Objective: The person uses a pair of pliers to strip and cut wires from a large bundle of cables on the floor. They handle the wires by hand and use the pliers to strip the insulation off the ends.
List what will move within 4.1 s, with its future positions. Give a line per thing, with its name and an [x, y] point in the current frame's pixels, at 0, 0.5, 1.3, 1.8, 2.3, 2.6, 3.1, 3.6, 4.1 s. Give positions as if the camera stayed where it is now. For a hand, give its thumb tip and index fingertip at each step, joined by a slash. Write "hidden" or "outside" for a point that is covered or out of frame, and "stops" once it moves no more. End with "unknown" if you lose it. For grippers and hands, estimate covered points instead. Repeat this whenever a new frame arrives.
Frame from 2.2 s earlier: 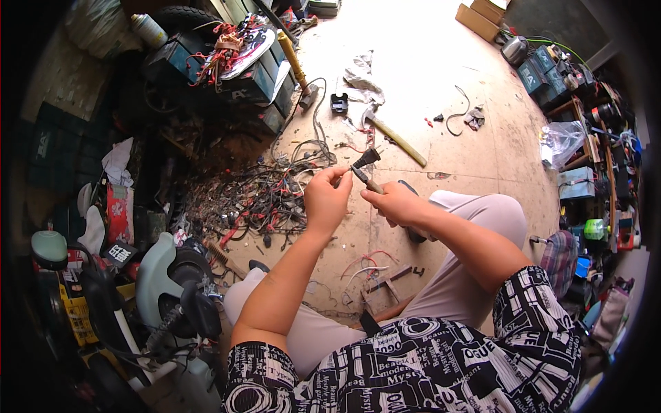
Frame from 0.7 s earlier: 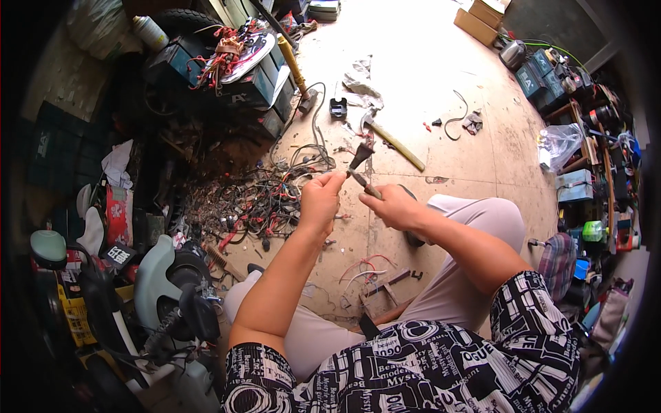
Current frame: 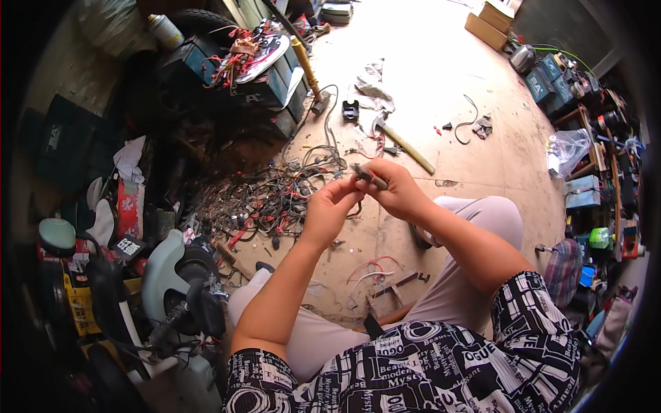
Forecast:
metal pliers: [372, 178] [332, 196] [320, 201] [326, 206] [335, 211] [348, 248] [335, 224] [329, 222] [330, 219]
short black cable piece: [355, 182] [306, 195] [297, 199] [300, 202] [310, 212] [325, 256] [311, 229] [305, 221] [310, 219]
left hand: [359, 190]/[362, 181] [312, 201]/[311, 195] [308, 206]/[306, 199] [311, 209]/[310, 202] [313, 221]/[315, 217] [324, 262]/[324, 259] [312, 233]/[314, 229] [304, 225]/[305, 220] [307, 223]/[308, 218]
right hand: [361, 183]/[361, 176] [342, 208]/[339, 187] [334, 214]/[332, 193] [335, 214]/[339, 203] [339, 221]/[350, 215] [361, 251]/[368, 244] [346, 231]/[353, 222] [337, 233]/[341, 216] [338, 230]/[347, 216]

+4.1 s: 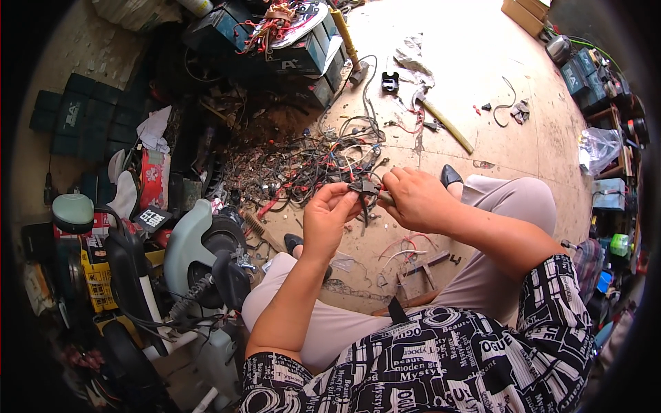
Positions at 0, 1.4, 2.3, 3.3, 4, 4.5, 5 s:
metal pliers: [376, 191] [385, 193] [385, 193] [384, 195] [427, 234] [389, 208] [384, 189]
short black cable piece: [354, 190] [364, 191] [365, 190] [365, 192] [366, 214] [366, 230] [362, 210]
left hand: [351, 194]/[352, 188] [359, 194]/[362, 190] [362, 193]/[362, 187] [362, 195]/[363, 192] [359, 272]/[361, 271] [358, 232]/[364, 232] [354, 211]/[357, 208]
right hand: [383, 203]/[394, 188] [391, 205]/[399, 190] [390, 207]/[400, 189] [390, 206]/[401, 194] [430, 246]/[436, 235] [377, 227]/[379, 232] [371, 204]/[369, 208]

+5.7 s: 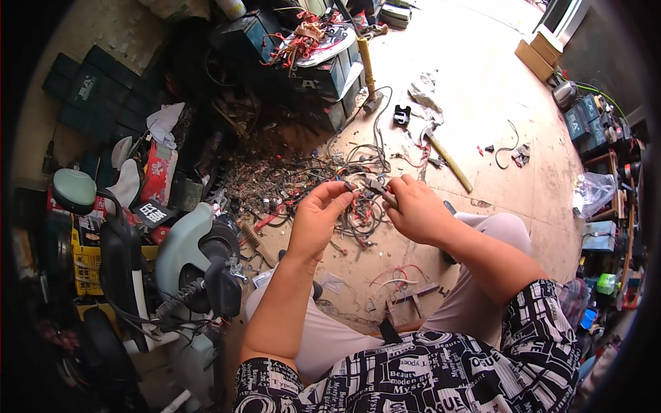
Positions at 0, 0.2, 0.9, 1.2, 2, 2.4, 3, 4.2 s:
left hand: [349, 196]/[352, 188] [346, 191]/[347, 185] [344, 180]/[346, 178] [341, 182]/[345, 178] [345, 182]/[346, 183] [343, 183]/[346, 183] [334, 177]/[338, 176] [343, 182]/[345, 183]
right hand: [386, 203]/[391, 194] [391, 208]/[393, 192] [388, 204]/[392, 187] [388, 203]/[390, 184] [382, 208]/[394, 195] [377, 208]/[392, 199] [369, 210]/[381, 199] [377, 208]/[393, 196]

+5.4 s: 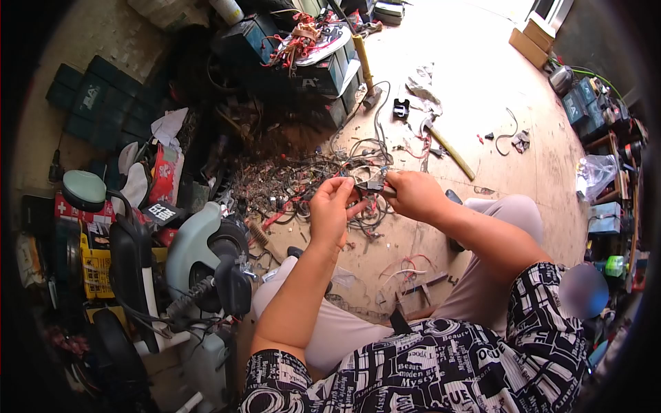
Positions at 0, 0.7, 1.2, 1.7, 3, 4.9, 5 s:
metal pliers: [380, 186] [378, 191] [376, 190] [377, 189] [391, 188] [394, 181] [395, 177]
short black cable piece: [355, 184] [354, 184] [355, 183] [356, 185] [363, 187] [375, 195] [373, 188]
left hand: [348, 182]/[350, 182] [347, 183]/[347, 183] [348, 181]/[348, 180] [347, 183]/[349, 181] [362, 189]/[357, 184] [370, 200]/[373, 196] [367, 195]/[370, 189]
right hand: [386, 194]/[396, 187] [383, 200]/[393, 188] [380, 199]/[393, 188] [381, 199]/[394, 191] [390, 200]/[399, 198] [381, 188]/[386, 195] [380, 186]/[383, 189]

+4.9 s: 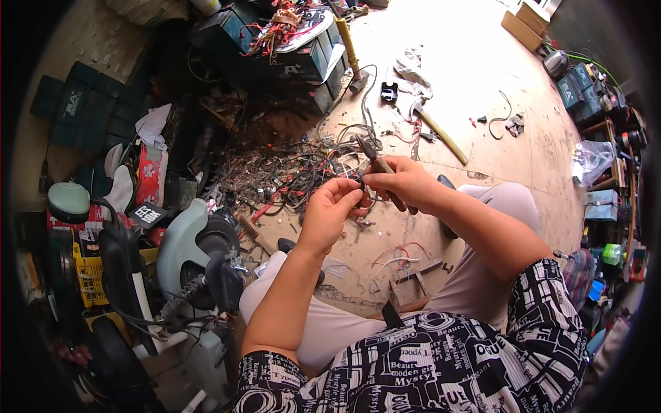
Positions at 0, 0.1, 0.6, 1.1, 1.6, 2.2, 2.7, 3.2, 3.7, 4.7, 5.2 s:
metal pliers: [382, 169] [383, 165] [371, 182] [365, 182] [365, 182] [365, 183] [367, 181] [368, 185] [397, 197] [397, 187] [393, 184]
short black cable piece: [362, 185] [360, 177] [334, 174] [335, 173] [335, 173] [334, 174] [338, 177] [339, 179] [367, 184] [368, 192] [364, 191]
left hand: [357, 191]/[360, 186] [354, 186]/[357, 179] [335, 177]/[337, 171] [325, 171]/[336, 172] [326, 172]/[337, 172] [326, 173]/[336, 172] [329, 175]/[340, 176] [331, 177]/[340, 176] [355, 174]/[366, 183] [372, 175]/[372, 184] [364, 171]/[368, 180]
right hand: [368, 177]/[374, 185] [367, 175]/[370, 179] [373, 201]/[377, 190] [377, 201]/[374, 170] [379, 199]/[375, 168] [377, 197]/[372, 166] [377, 191]/[370, 163] [373, 196]/[386, 186] [396, 205]/[407, 200] [405, 187]/[420, 182] [400, 184]/[414, 178]

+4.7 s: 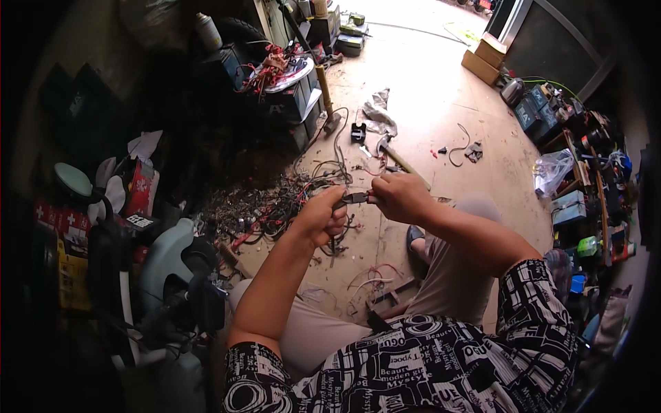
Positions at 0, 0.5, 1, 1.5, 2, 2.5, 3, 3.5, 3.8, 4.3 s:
metal pliers: [364, 197] [360, 194] [351, 194] [364, 183] [357, 180] [351, 182] [383, 157] [362, 166] stops
short black cable piece: [340, 202] [336, 202] [324, 185] [336, 194] [341, 193] [345, 188] [343, 198] [343, 183] [343, 180] [338, 175]
left hand: [342, 189]/[343, 196] [336, 186]/[339, 192] [316, 169]/[324, 180] [330, 175]/[340, 185] [335, 180]/[339, 187] [349, 188]/[347, 192] [337, 195]/[339, 199] [334, 184]/[338, 186] [333, 182]/[337, 182] [331, 176]/[329, 174]
right hand: [370, 197]/[382, 192] [366, 194]/[377, 189] [345, 206]/[359, 219] [367, 189]/[378, 211] [347, 193]/[351, 193] [355, 184]/[365, 177] [380, 168]/[382, 170] [351, 177]/[353, 184] [352, 174]/[351, 178] [350, 172]/[347, 175]

